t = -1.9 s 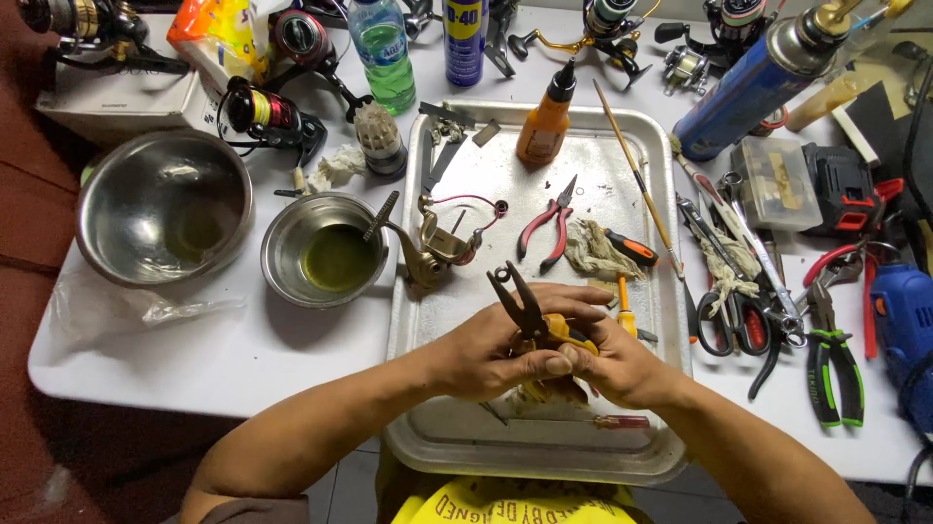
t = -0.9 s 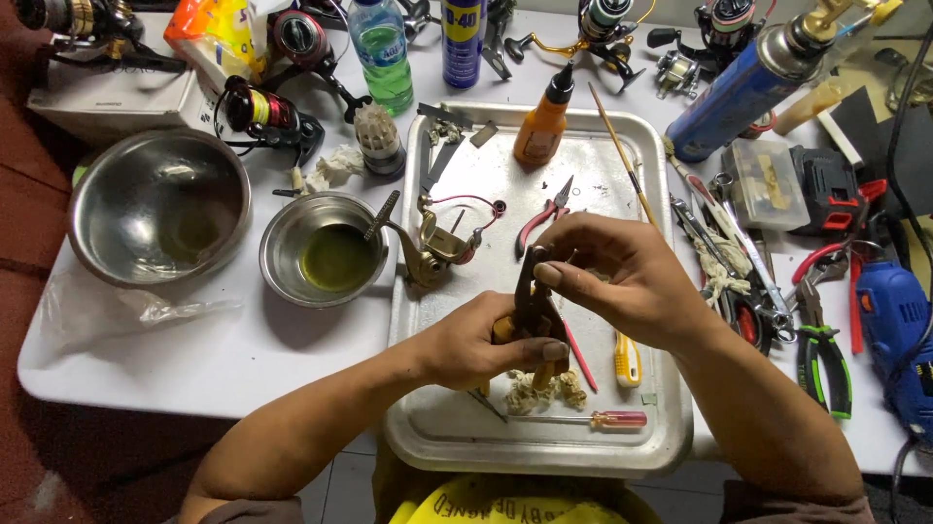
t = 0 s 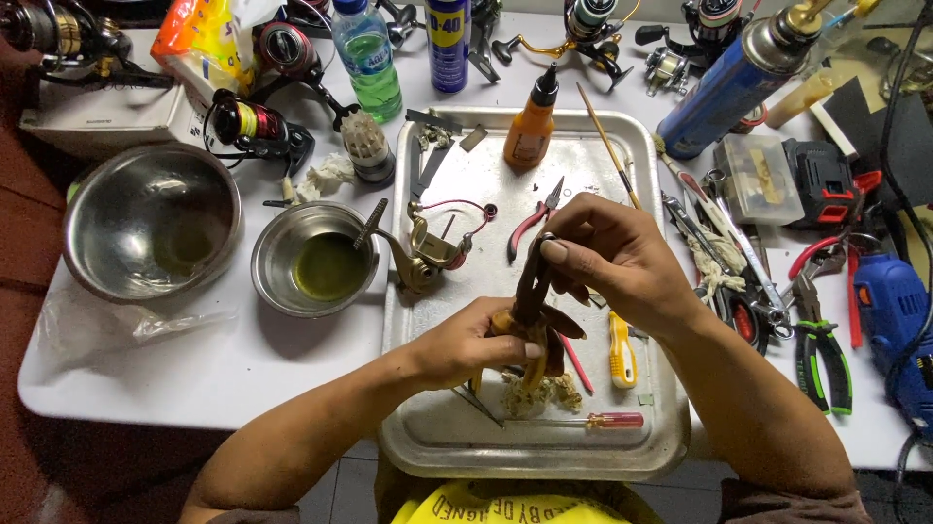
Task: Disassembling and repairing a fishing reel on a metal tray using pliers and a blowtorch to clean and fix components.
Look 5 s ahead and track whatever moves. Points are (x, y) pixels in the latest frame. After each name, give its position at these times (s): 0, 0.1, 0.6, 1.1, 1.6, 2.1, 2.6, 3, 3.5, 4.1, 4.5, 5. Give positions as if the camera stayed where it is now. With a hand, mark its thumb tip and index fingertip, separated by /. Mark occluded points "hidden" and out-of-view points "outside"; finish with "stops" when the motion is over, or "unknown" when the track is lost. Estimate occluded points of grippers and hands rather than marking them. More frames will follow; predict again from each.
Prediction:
yellow-handled long-nose pliers: (523, 314) (524, 314) (524, 316) (516, 315) (441, 251) (472, 276) (630, 246) (580, 278) (593, 275) (622, 270) (614, 265) (604, 267)
small steel bowl of green liquid: (315, 261) (315, 261) (315, 261) (315, 261) (315, 261) (315, 261) (315, 261) (315, 261) (315, 261) (315, 261) (315, 261) (305, 288)
tiny metal ring part: (547, 239) (547, 241) (556, 251) (549, 242) (411, 165) (434, 233) hidden hidden hidden hidden hidden hidden
left hand: (550, 355)/(558, 351) (550, 355)/(557, 348) (533, 361)/(545, 357) (523, 359)/(545, 354) (470, 261)/(486, 271) (481, 308)/(512, 281) (529, 354)/(537, 288) (473, 428)/(495, 369) (516, 382)/(520, 367) (480, 346)/(463, 334) (366, 320)/(333, 199) (362, 336)/(339, 232)
right hand: (550, 248)/(541, 245) (550, 250)/(541, 246) (558, 266)/(543, 254) (564, 262)/(543, 245) (612, 203)/(603, 192) (477, 348)/(497, 251) (599, 323)/(631, 266) (580, 353)/(610, 286) (592, 349)/(617, 282) (616, 345)/(640, 274) (609, 341)/(632, 279) (607, 342)/(626, 280)

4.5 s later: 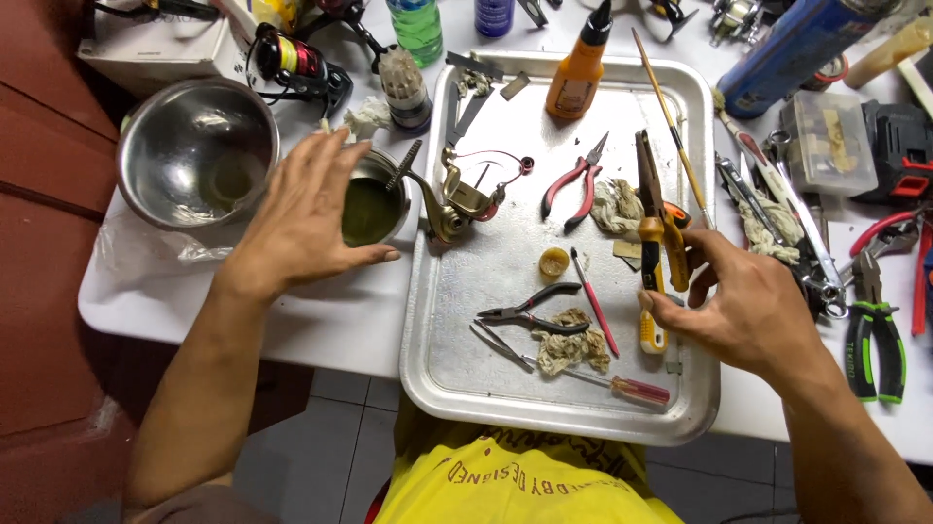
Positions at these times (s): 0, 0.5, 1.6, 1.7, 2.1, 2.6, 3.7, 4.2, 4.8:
yellow-handled long-nose pliers: (656, 223) (645, 226) (621, 225) (620, 226) (617, 227) (615, 227) (621, 225) (600, 203) (509, 175)
small steel bowl of green liquid: (357, 204) (338, 227) (198, 296) (185, 291) (148, 283) stops
left hand: (395, 263)/(369, 137) (391, 279)/(373, 173) (258, 326)/(208, 243) (248, 322)/(191, 242) (212, 315)/(134, 244) (346, 278)/(340, 284) (395, 233)/(399, 215) (645, 263)/(630, 202) (541, 212)/(562, 190)
right hand: (643, 301)/(674, 240) (640, 303)/(667, 242) (620, 299)/(647, 235) (619, 299)/(643, 235) (619, 298)/(638, 238) (617, 300)/(640, 242) (614, 299)/(649, 233) (591, 272)/(619, 208) (598, 122)/(629, 79)

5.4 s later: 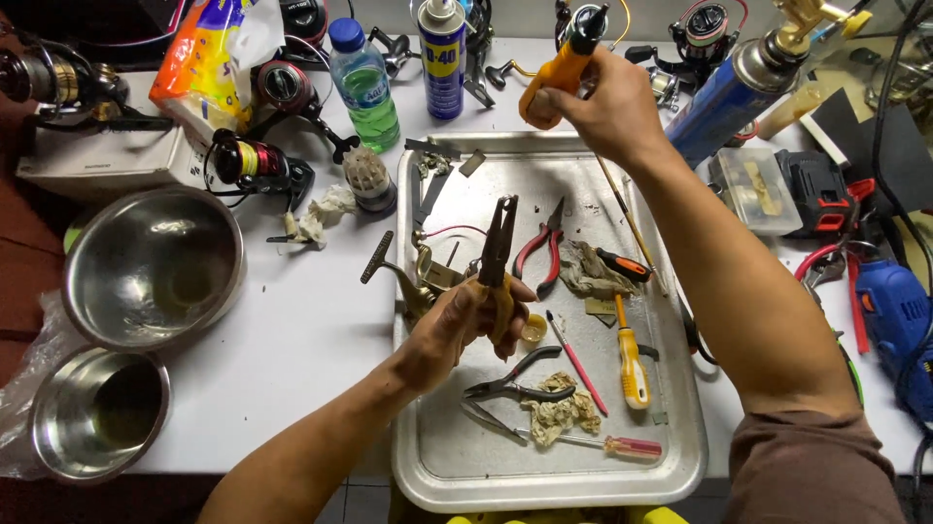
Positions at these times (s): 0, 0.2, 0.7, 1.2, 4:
yellow-handled long-nose pliers: (491, 279) (492, 276) (492, 278) (516, 270) hidden
orange bottle with black nozzle: (557, 80) (546, 86) (539, 98) stops
blue gas canister blowtorch: (729, 105) (729, 105) (729, 105) (709, 100) hidden
tiny metal ring part: (507, 202) (507, 204) (501, 205) (528, 193) hidden
left hand: (472, 295)/(531, 307) (476, 292)/(531, 302) (494, 305)/(529, 307) (508, 288)/(543, 298) (653, 405)/(634, 347)
right hand: (543, 102)/(556, 79) (539, 97)/(545, 75) (603, 97)/(621, 83) (783, 25)/(809, 10) unknown

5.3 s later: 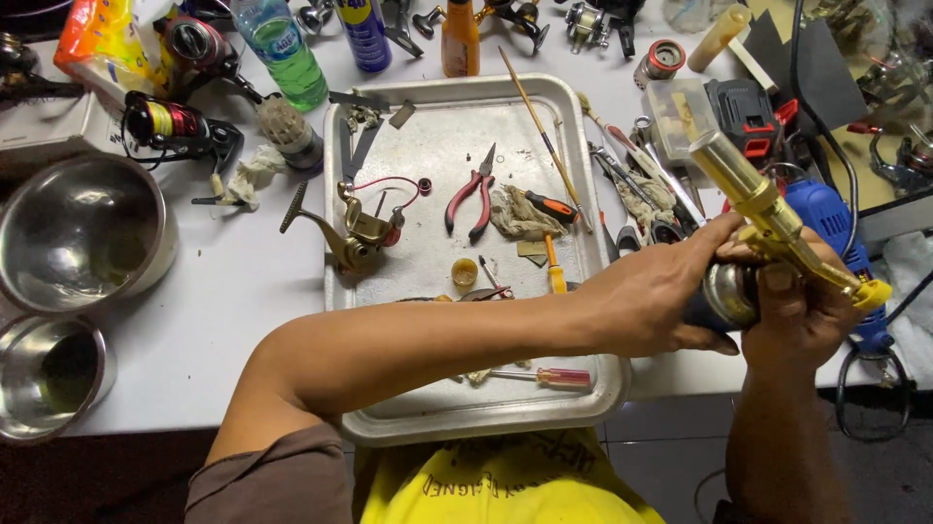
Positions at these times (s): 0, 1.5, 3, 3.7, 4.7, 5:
blue gas canister blowtorch: (726, 291) (749, 284) (737, 244) stops
left hand: (728, 356)/(740, 206) (737, 344)/(750, 246) (749, 311)/(734, 192) (742, 301)/(721, 205) (741, 302)/(728, 216) (740, 302)/(725, 212)
right hand: (774, 266)/(770, 268) (902, 292)/(846, 275) (774, 245)/(778, 161) (769, 230)/(731, 196) (891, 238)/(840, 222) (892, 230)/(837, 225)

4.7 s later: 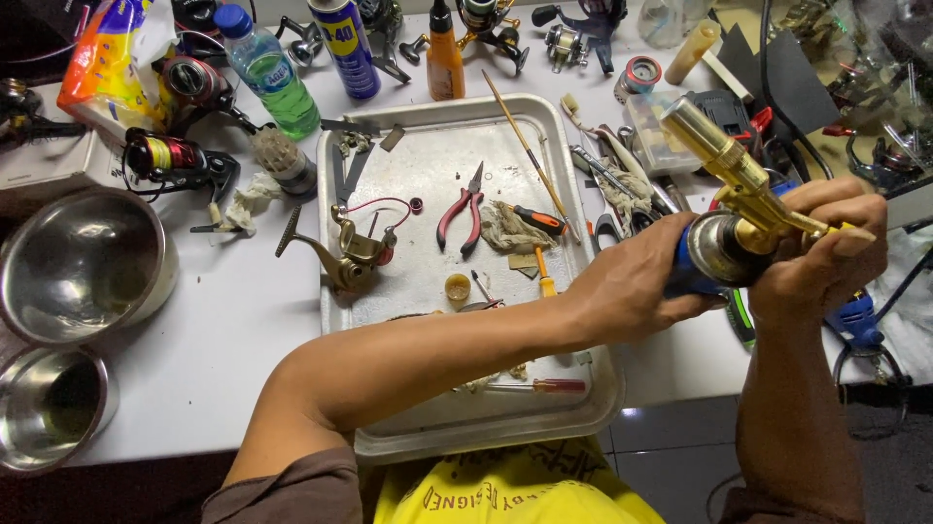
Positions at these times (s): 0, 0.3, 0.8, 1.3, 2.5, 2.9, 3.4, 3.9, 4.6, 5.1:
yellow-handled long-nose pliers: (440, 322) (440, 322) (440, 322) (440, 322) (440, 322) (439, 329) (436, 320) (456, 218) (521, 176) (537, 157)
blue gas canister blowtorch: (720, 250) (720, 250) (718, 250) (719, 251) hidden (692, 264) stops
tiny metal ring part: hidden hidden hidden hidden (476, 310) (495, 306) (496, 291) (508, 141) (576, 78) (604, 55)
left hand: (720, 305)/(703, 222) (718, 305)/(700, 219) (719, 306)/(701, 221) (718, 305)/(700, 223) (407, 324)/(392, 289) (450, 382)/(421, 305) (440, 349)/(413, 302) (456, 242)/(465, 219) (520, 196)/(540, 188) (546, 180)/(543, 175)

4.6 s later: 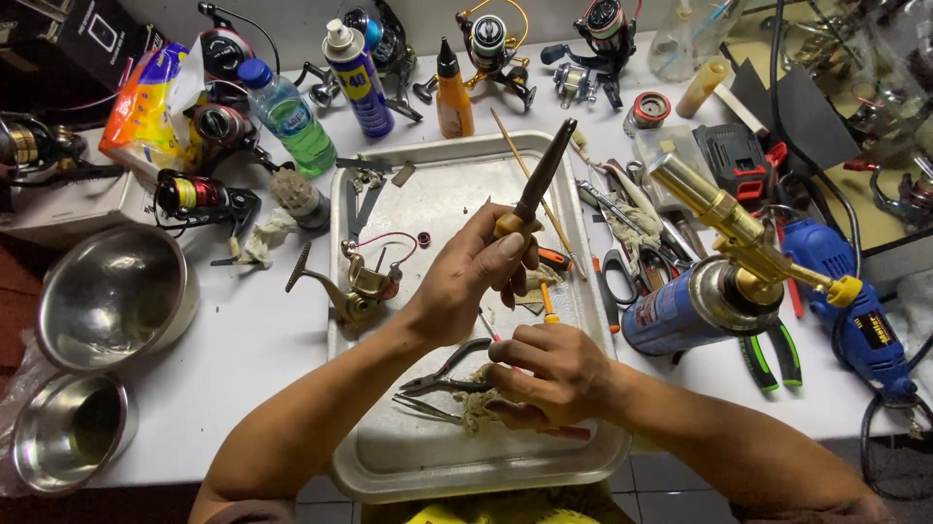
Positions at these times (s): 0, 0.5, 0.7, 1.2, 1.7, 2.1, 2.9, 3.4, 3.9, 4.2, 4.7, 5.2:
yellow-handled long-nose pliers: (518, 217) (530, 200) (533, 206) (533, 208) (532, 207) (535, 202) (543, 207) stops
tiny metal ring part: (570, 124) (593, 105) (595, 113) (593, 114) (596, 113) (604, 103) (610, 118) stops
left hand: (514, 240)/(537, 229) (535, 228)/(536, 219) (538, 233)/(541, 218) (532, 227)/(541, 204) (534, 227)/(543, 202) (535, 223)/(545, 196) (542, 229)/(551, 202) (542, 229)/(551, 203) stops
right hand: (487, 398)/(480, 375) (479, 395)/(490, 369) (480, 393)/(489, 368) (504, 317)/(505, 297) (507, 303)/(511, 284) (504, 307)/(508, 288) (502, 309)/(505, 290) (499, 308)/(503, 289) (500, 311)/(504, 294) stops

